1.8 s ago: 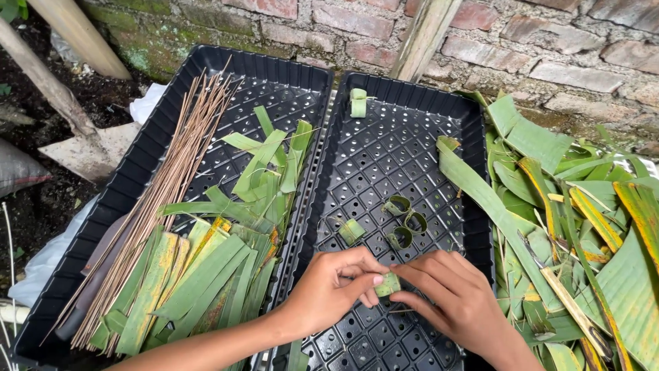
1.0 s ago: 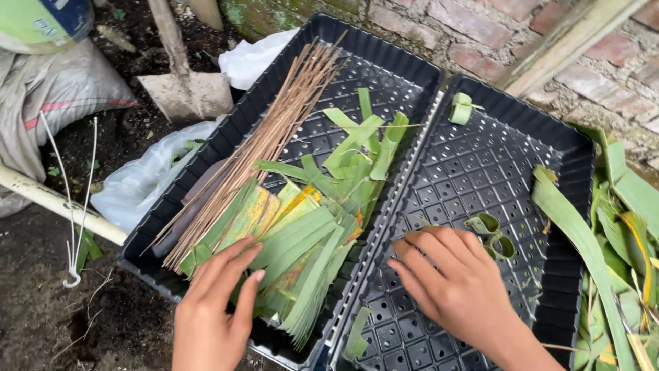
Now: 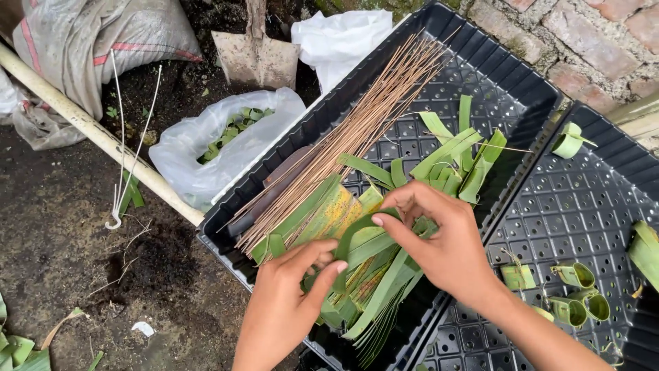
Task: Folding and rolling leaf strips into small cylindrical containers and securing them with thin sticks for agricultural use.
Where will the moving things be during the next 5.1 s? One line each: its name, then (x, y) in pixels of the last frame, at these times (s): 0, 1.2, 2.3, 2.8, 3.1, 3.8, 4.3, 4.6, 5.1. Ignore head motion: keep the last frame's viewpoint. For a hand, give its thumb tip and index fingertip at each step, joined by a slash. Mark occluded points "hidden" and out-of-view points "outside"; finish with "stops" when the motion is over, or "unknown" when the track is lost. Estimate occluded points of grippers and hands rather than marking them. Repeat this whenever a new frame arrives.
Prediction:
green leaf strip for rolling: (360, 227) outside (604, 340) (626, 337) (608, 328) (563, 297) (621, 319) (656, 330) (634, 326)
thin brown stick: outside outside outside outside outside (536, 370) (627, 342) (636, 339) (628, 339)
left hand: (339, 265)/(343, 246) (551, 367)/(550, 362) (590, 337)/(611, 328) outside (607, 333)/(609, 329) (560, 302)/(558, 303) (619, 325)/(617, 321) (649, 340)/(658, 332) (632, 327)/(641, 325)
right hand: (378, 220)/(379, 214) outside/(629, 359) (611, 364)/(614, 367) (633, 351)/(627, 359) (634, 358)/(614, 352) outside (625, 354)/(611, 349) (634, 351)/(623, 353) (628, 346)/(612, 347)

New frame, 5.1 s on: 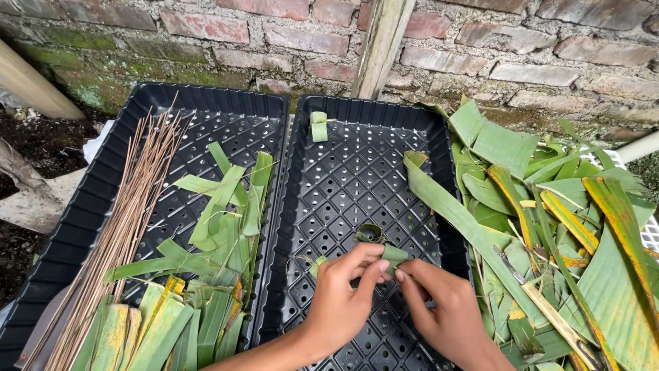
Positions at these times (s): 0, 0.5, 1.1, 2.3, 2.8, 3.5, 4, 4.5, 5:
green leaf strip for rolling: (394, 258) (392, 263) (393, 276) (397, 265) (398, 281) (377, 273) (372, 274) (343, 269) (335, 269)
thin brown stick: (396, 271) (403, 269) (402, 280) hidden (416, 323) (390, 319) (389, 333) hidden hidden
left hand: (386, 263)/(396, 254) (383, 258)/(396, 261) (383, 267)/(397, 275) (398, 285)/(403, 285) (392, 290)/(401, 293) (374, 285)/(377, 288) (376, 281)/(378, 293) (342, 282)/(349, 277) (316, 278)/(334, 260)
right hand: (401, 276)/(396, 283) (406, 274)/(405, 285) (405, 282)/(411, 302) (410, 276)/(427, 298) (411, 305)/(413, 311) (395, 300)/(395, 314) (392, 306)/(395, 304) (409, 303)/(415, 305) (385, 333)/(391, 325)

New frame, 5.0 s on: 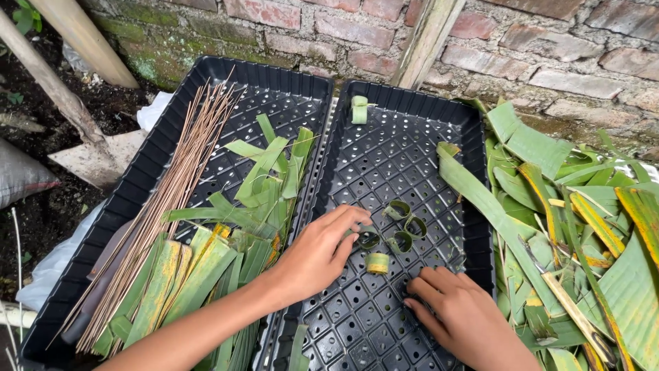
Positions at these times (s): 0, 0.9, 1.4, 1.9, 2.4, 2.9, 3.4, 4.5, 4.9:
speckled green leaf strip: hidden hidden hidden hidden hidden hidden hidden (257, 221) (422, 238)
pale yellow-green leaf strip: hidden hidden hidden hidden hidden (248, 268) (244, 275) (220, 301) (220, 301)
narrow dark green leaf strip: hidden (246, 302) (246, 302) (215, 295) (192, 292) (175, 290) (172, 299) stops
left hand: (352, 239)/(370, 225) (202, 303)/(195, 277) (180, 302)/(189, 287) (174, 300)/(182, 292) (120, 302)/(125, 281) (194, 301)/(205, 293) (193, 289)/(207, 295) (248, 264)/(258, 236) (420, 261)/(414, 269)
right hand: (406, 302)/(413, 297) (259, 248)/(253, 239) (256, 225)/(250, 218) (210, 248)/(211, 244) (219, 261)/(219, 256) (225, 249)/(210, 232) (242, 271)/(231, 257) (323, 243)/(322, 252) (449, 231)/(453, 199)

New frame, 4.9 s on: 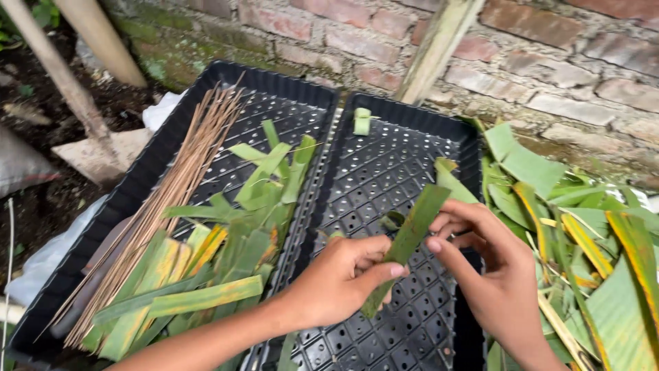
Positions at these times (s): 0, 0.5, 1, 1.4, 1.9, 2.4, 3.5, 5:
speckled green leaf strip: (406, 247) (440, 244) (425, 239) (418, 247) (411, 238) (431, 241) (381, 273) (405, 244)
thin brown stick: hidden hidden hidden hidden hidden hidden outside (413, 258)
left hand: (403, 269)/(396, 278) (439, 259)/(452, 258) (418, 240)/(425, 233) (407, 236)/(429, 233) (399, 237)/(422, 224) (415, 240)/(426, 213) (380, 282)/(378, 278) (405, 258)/(401, 252)
right hand: (432, 242)/(437, 211) (446, 237)/(457, 251) (439, 242)/(438, 223) (423, 259)/(426, 239) (408, 267)/(415, 242) (431, 252)/(439, 260) outside (419, 265)/(416, 274)

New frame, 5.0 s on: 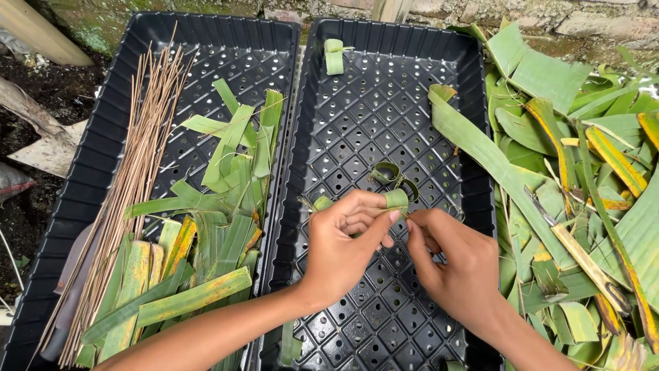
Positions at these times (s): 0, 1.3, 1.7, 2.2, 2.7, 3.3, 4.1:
speckled green leaf strip: (395, 202) (401, 222) (416, 226) (422, 218) (407, 208) (403, 208) (397, 205)
thin brown stick: (407, 216) (415, 227) (434, 224) (445, 221) (418, 213) (420, 227) (413, 215)
left hand: (397, 218)/(392, 211) (396, 220)/(402, 220) (418, 216)/(424, 223) (426, 230)/(428, 213) (407, 216)/(409, 209) (405, 225)/(402, 225) (397, 218)/(395, 221)
right hand: (414, 224)/(413, 234) (415, 235)/(419, 252) (432, 236)/(432, 250) (442, 233)/(439, 244) (419, 221)/(421, 238) (421, 234)/(438, 241) (434, 224)/(415, 216)

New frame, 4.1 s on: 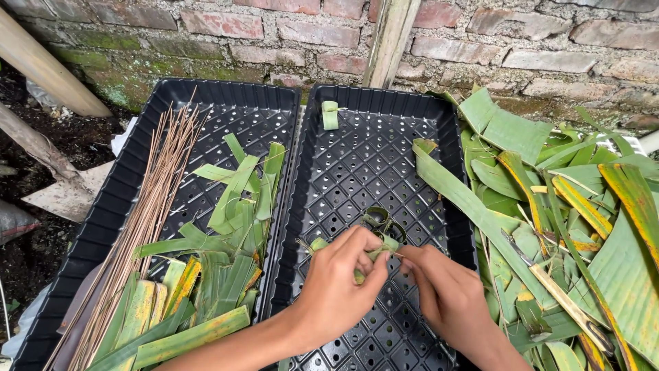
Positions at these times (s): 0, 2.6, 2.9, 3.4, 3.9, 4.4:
speckled green leaf strip: (385, 246) (365, 252) stops
ribbed green leaf strip: hidden hidden hidden (246, 278) (229, 281) (223, 285)
thin brown stick: (397, 255) (427, 262) (423, 299) (388, 324) stops
right hand: (418, 263)/(400, 255) (412, 269)/(411, 276) (401, 301)/(399, 299) (339, 316)/(345, 306) (233, 281)/(232, 256) (223, 271)/(224, 265)

